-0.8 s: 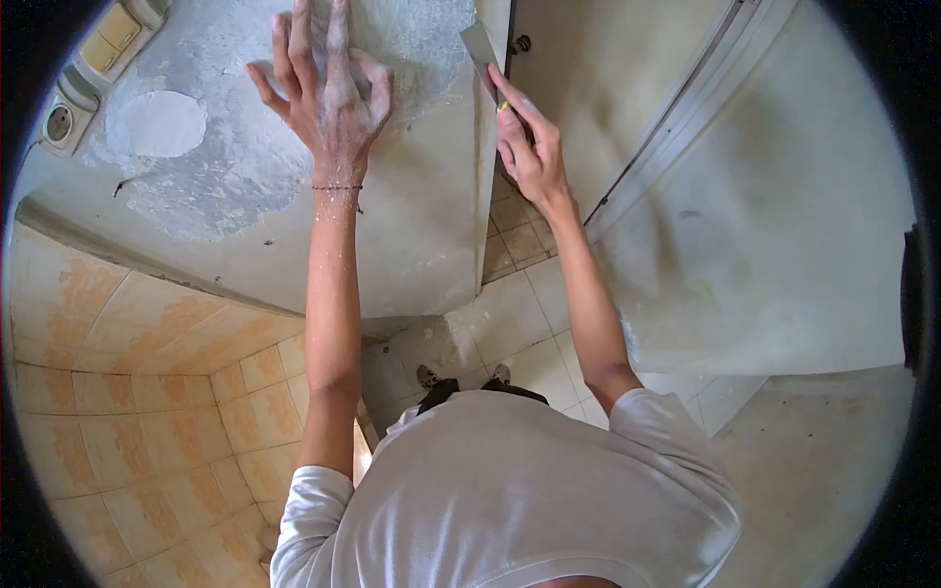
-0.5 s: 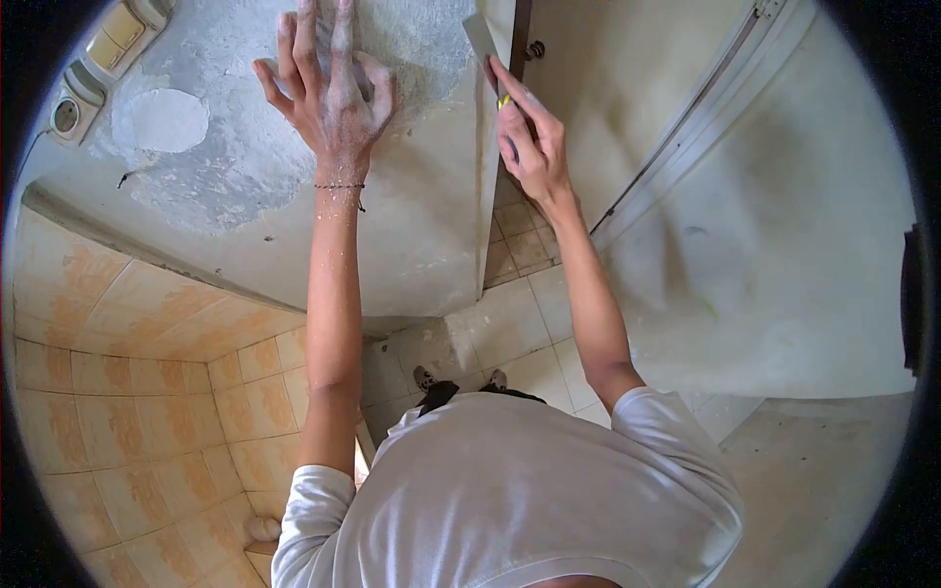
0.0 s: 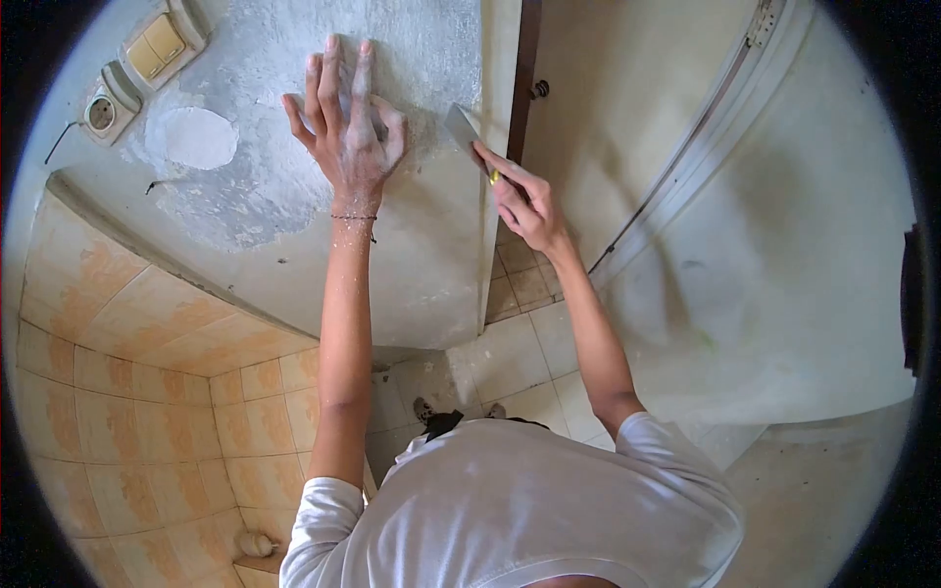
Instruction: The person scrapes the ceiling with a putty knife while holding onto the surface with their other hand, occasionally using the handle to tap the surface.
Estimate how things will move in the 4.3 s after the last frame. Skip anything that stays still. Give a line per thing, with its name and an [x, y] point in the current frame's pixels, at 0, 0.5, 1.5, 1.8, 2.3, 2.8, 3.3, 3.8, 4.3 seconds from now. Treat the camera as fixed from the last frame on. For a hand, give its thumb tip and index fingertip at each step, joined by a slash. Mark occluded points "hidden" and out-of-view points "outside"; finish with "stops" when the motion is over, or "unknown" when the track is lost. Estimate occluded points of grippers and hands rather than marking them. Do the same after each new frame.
putty knife with black and yellow handle: [481, 156] [503, 24] [472, 187] [440, 253] [449, 181] [452, 189] [447, 180] stops
right hand: [502, 172]/[481, 139] [516, 56]/[501, 20] [469, 197]/[472, 157] [444, 271]/[464, 230] [440, 202]/[457, 166] [441, 202]/[456, 168] [437, 193]/[452, 160] [435, 186]/[455, 153] [439, 191]/[458, 154]

